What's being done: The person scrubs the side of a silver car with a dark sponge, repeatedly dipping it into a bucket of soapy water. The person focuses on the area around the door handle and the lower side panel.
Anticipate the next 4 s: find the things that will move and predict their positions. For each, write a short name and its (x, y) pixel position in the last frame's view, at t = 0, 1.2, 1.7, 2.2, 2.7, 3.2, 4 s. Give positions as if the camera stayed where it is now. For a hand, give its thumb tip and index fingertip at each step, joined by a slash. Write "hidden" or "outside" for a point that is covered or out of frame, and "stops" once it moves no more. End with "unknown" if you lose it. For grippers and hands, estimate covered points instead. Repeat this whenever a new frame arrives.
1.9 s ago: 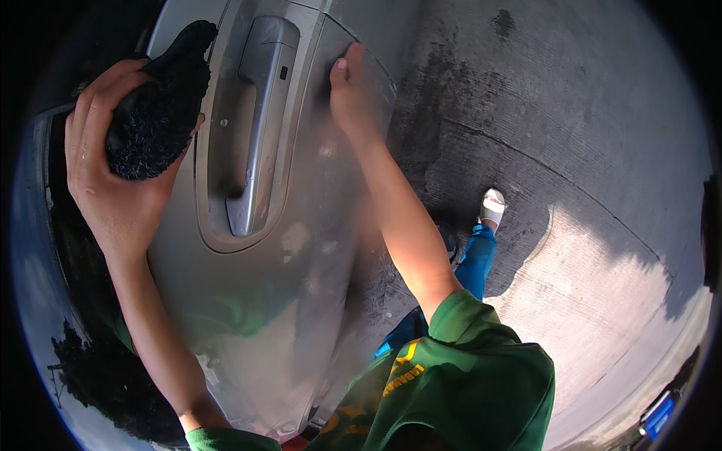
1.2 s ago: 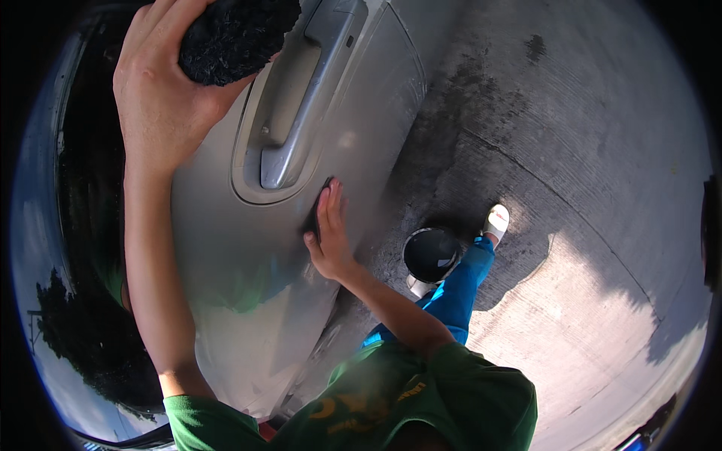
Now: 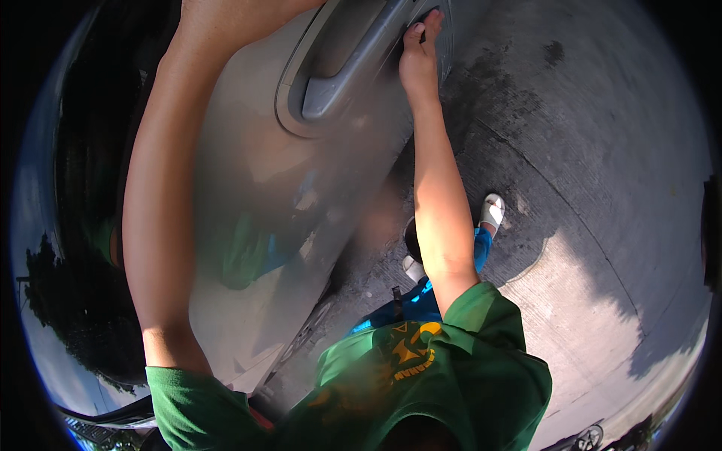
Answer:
small flat dark sponge: (422, 25) (340, 161) (347, 121) (460, 28) (440, 24) (432, 18) hidden
right hand: (392, 48)/(421, 28) (335, 155)/(361, 119) (356, 104)/(383, 75) (408, 40)/(433, 32) (410, 40)/(435, 22) (400, 43)/(426, 21) (359, 117)/(386, 83)

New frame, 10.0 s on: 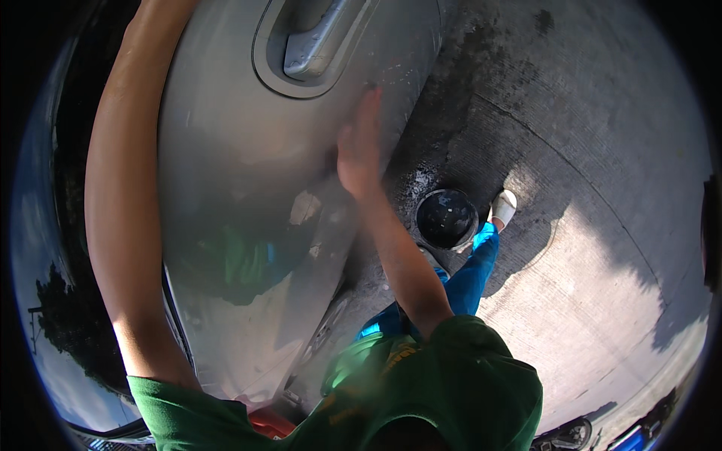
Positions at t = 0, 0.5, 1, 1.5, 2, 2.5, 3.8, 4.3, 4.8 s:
small flat dark sponge: (352, 126) (344, 145) (311, 113) (333, 118) (334, 124) (312, 165) (370, 11) hidden hidden
right hand: (340, 130)/(370, 97) (335, 153)/(361, 122) (317, 131)/(345, 87) (326, 121)/(350, 81) (327, 117)/(350, 77) (300, 160)/(334, 118) (359, 32)/(391, 0) (346, 45)/(373, 17) (334, 73)/(368, 38)

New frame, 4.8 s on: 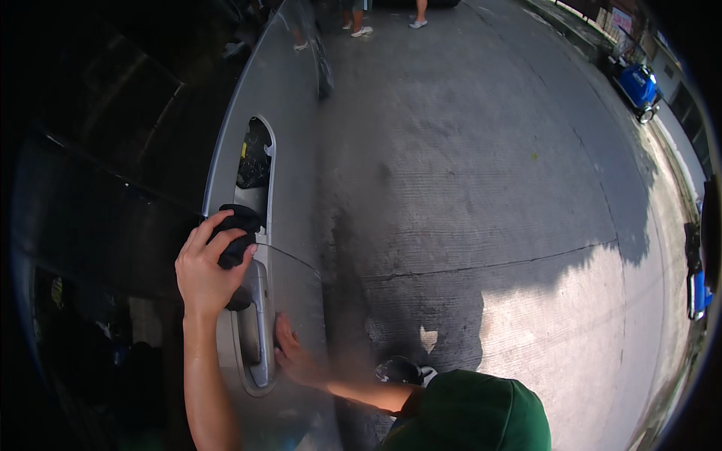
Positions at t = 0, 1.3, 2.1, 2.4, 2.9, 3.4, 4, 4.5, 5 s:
black wet cloth: (236, 242) (259, 235) (261, 232) (243, 240) (242, 241) (244, 240) (251, 237) (249, 244) (256, 239)
small flat dark sponge: hidden (294, 272) (296, 264) (285, 352) (284, 354) (284, 349) (285, 296) hidden hidden
left hand: (254, 245)/(244, 233) (266, 243)/(258, 229) (266, 241)/(256, 228) (256, 245)/(247, 232) (256, 246)/(247, 235) (255, 248)/(247, 234) (265, 240)/(256, 226) (263, 242)/(253, 226) (268, 236)/(257, 219)
right hand: (277, 345)/(285, 315) (287, 293)/(292, 266) (289, 284)/(293, 256) (284, 359)/(284, 330) (284, 354)/(286, 326) (283, 353)/(282, 326) (287, 309)/(289, 278) (278, 291)/(282, 260) (280, 280)/(287, 250)

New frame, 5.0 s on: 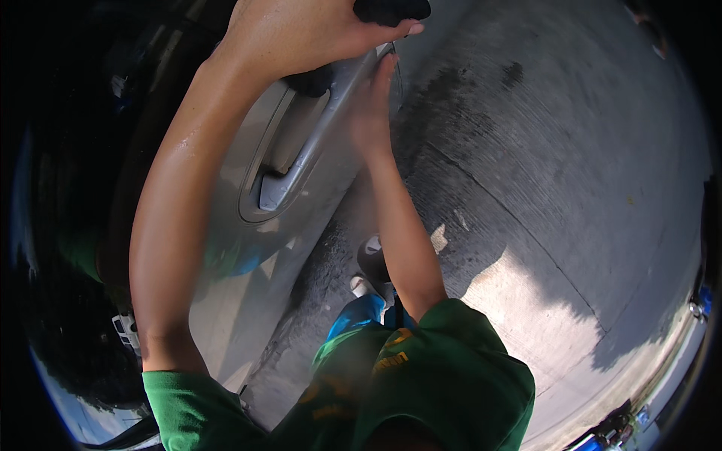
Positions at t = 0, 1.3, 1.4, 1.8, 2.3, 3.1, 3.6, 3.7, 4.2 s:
black wet cloth: (378, 14) (380, 15) (395, 14) (374, 3) (392, 11) (368, 15) (363, 13) (407, 16) (394, 16)
small flat dark sponge: hidden hidden (383, 68) (364, 76) (375, 77) (379, 86) (381, 91) (382, 92) (374, 78)
left hand: (403, 21)/outside (411, 21)/outside (409, 23)/outside (378, 24)/outside (394, 30)/(394, 5) (381, 35)/(381, 9) (380, 36)/(378, 9) (409, 44)/(408, 16) (398, 38)/(399, 13)
right hand: (353, 90)/(383, 63) (345, 120)/(369, 90) (366, 87)/(389, 62) (344, 97)/(372, 67) (360, 94)/(382, 67) (312, 157)/(338, 124) (302, 169)/(332, 134) (361, 109)/(390, 85) (354, 102)/(379, 72)

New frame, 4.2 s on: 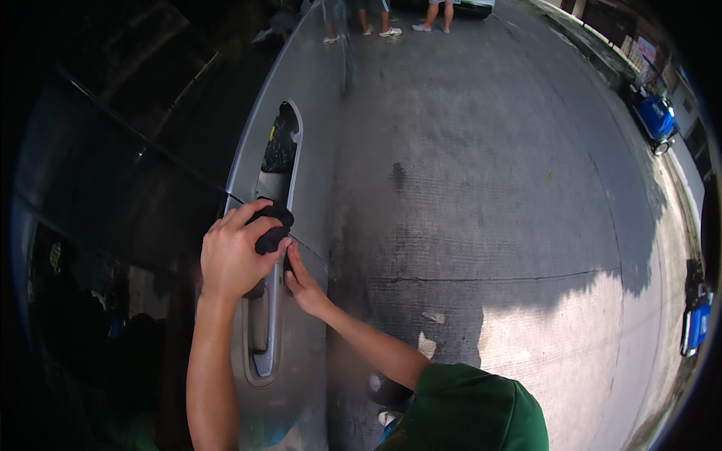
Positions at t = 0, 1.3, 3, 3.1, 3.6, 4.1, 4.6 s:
black wet cloth: (270, 231) (256, 236) (276, 231) (257, 236) stops
small flat dark sponge: (288, 262) hidden (295, 249) (274, 294) (275, 305) (276, 316) (277, 327)
right hand: (284, 284)/(289, 256) (274, 325)/(280, 295) (282, 271)/(294, 244) (270, 316)/(281, 287) (268, 360)/(274, 329) (271, 342)/(279, 313) (276, 336)/(280, 307)

